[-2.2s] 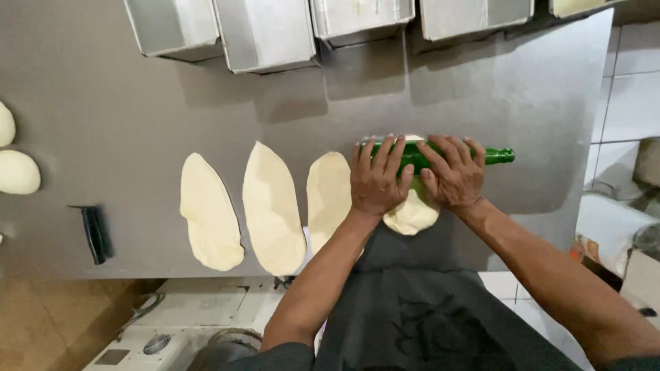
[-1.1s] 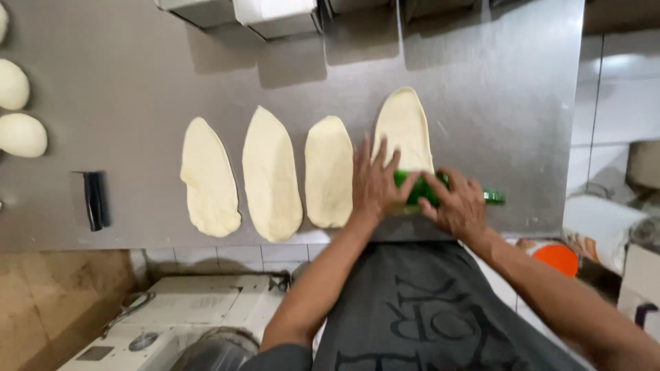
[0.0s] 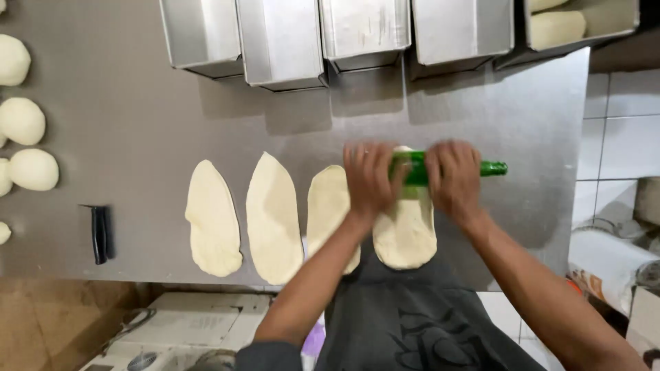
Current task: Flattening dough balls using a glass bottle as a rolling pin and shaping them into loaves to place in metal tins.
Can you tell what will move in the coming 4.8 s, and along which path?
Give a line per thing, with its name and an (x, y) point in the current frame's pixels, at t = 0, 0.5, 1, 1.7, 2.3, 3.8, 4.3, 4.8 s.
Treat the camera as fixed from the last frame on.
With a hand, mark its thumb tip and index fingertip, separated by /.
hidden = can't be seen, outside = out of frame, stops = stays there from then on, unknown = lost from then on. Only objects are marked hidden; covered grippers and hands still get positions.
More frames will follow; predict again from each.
green glass bottle: (425, 168) (422, 118) (411, 275) (439, 135) (445, 228) (236, 150) (151, 139) (150, 137)
left hand: (408, 161)/(397, 146) (404, 102)/(389, 103) (401, 273)/(390, 245) (419, 123)/(408, 115) (434, 204)/(417, 177) (275, 152)/(243, 138) (199, 135)/(146, 145) (410, 283)/(409, 245)
right hand: (424, 159)/(426, 150) (422, 101)/(429, 110) (405, 279)/(405, 248) (433, 132)/(435, 123) (443, 229)/(450, 205) (420, 251)/(427, 234) (410, 272)/(407, 248) (410, 255)/(410, 239)

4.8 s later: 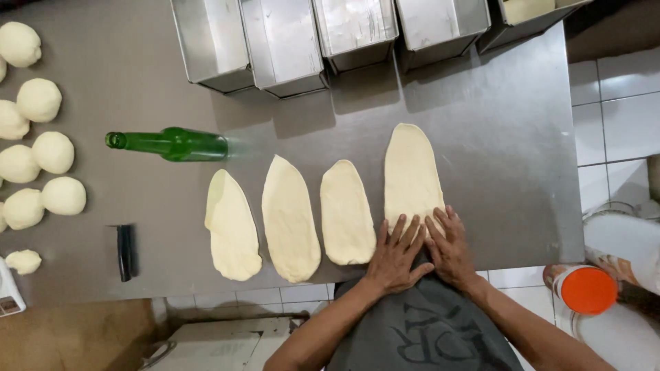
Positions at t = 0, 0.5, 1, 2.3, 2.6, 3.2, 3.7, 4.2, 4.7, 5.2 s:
flattened dough piece: (412, 185) (410, 170) (411, 147) (390, 122) (456, 7) (430, 39) (434, 56) stops
flattened dough piece: (346, 213) (346, 213) (346, 213) (346, 213) (346, 213) (346, 213) (346, 213) (345, 199) (346, 180) (341, 168)
left hand: (431, 266)/(426, 227) (411, 202)/(402, 188) (399, 147)/(394, 132) (367, 143)/(367, 134) (339, 199)/(339, 192) (331, 234)/(330, 229) (340, 266)/(332, 242) (337, 245)/(334, 234) (339, 183)/(331, 163) (321, 150)/(328, 141)
right hand: (427, 238)/(426, 220) (440, 194)/(434, 181) (442, 137)/(434, 126) (394, 134)/(383, 105) (456, 42)/outside (427, 48)/(423, 25) (406, 104)/(410, 83) (357, 243)/(353, 230) (363, 166)/(358, 156) (351, 145)/(344, 139)

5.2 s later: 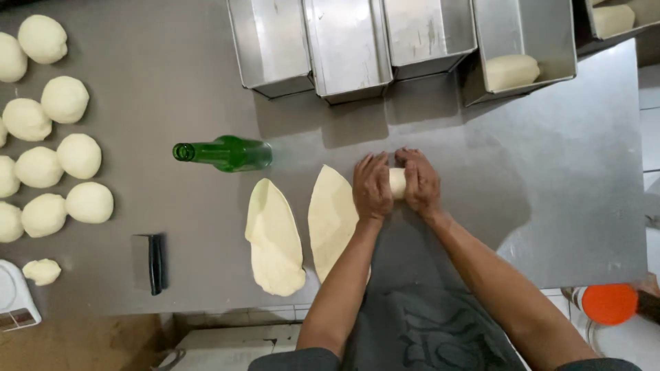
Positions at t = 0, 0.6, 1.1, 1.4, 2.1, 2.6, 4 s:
flattened dough piece: (397, 182) (392, 169) (418, 179) (455, 172) outside outside hidden
left hand: (383, 165)/(386, 154) (396, 162)/(387, 157) (419, 187)/(413, 176) (457, 227)/(453, 205) (332, 232)/(329, 224) (324, 264)/(320, 260) (344, 261)/(329, 246)
right hand: (412, 159)/(402, 153) (407, 140)/(396, 135) (424, 186)/(424, 179) (480, 163)/(444, 158) outside outside (342, 251)/(344, 243)

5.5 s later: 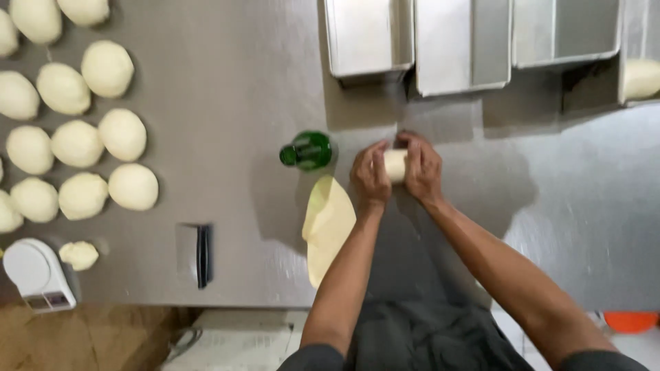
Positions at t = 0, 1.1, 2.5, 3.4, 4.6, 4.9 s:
flattened dough piece: (395, 166) (645, 26) hidden hidden hidden hidden
flattened dough piece: (327, 227) (327, 227) (333, 234) (331, 221) (334, 190) (333, 187)
left hand: (378, 158)/(382, 149) (420, 175)/(397, 154) (350, 260)/(339, 244) (331, 290)/(320, 259) (304, 193)/(305, 181) (299, 181)/(305, 175)
right hand: (419, 146)/(407, 142) (658, 47)/outside (581, 106)/(582, 98) (329, 272)/(330, 251) (343, 182)/(343, 171) (340, 173)/(337, 173)

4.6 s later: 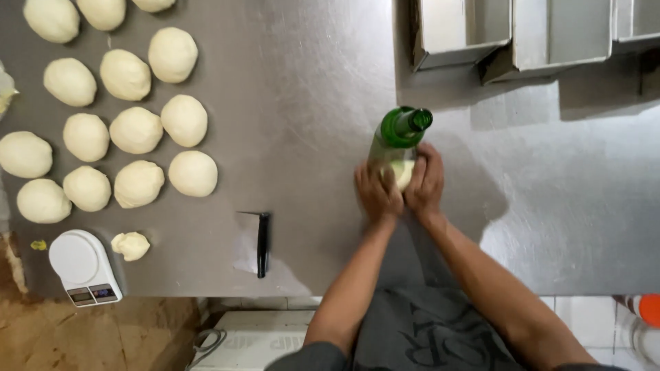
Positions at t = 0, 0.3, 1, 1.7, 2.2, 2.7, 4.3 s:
flattened dough piece: (400, 173) (398, 171) (400, 218) outside outside outside hidden
left hand: (390, 171)/(383, 160) (381, 160)/(381, 155) (380, 220)/(375, 200) (383, 214)/(372, 203) (374, 212)/(362, 204) (378, 211)/(363, 203) (438, 136)/(392, 118)
right hand: (422, 161)/(419, 150) (418, 152)/(411, 153) (398, 236)/(391, 199) outside outside outside unknown

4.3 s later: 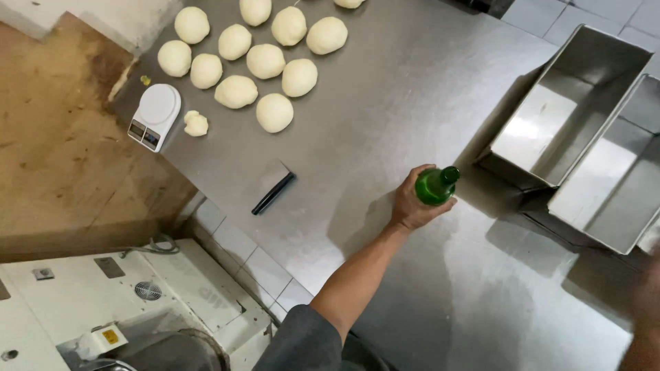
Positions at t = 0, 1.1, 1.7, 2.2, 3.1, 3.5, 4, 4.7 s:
green glass bottle: (434, 185) (164, 246) (200, 229) (248, 244) (380, 254) (400, 232) (416, 202) (341, 295)
round dough ball: (274, 112) (269, 109) (360, 259) (341, 258) (361, 254) (369, 243) (370, 236) (356, 251)
left hand: (454, 203)/(432, 167) (187, 252)/(170, 229) (219, 250)/(216, 213) (255, 273)/(262, 237) (368, 241)/(375, 226) (390, 219)/(388, 205) (406, 184)/(397, 180) (333, 283)/(339, 263)

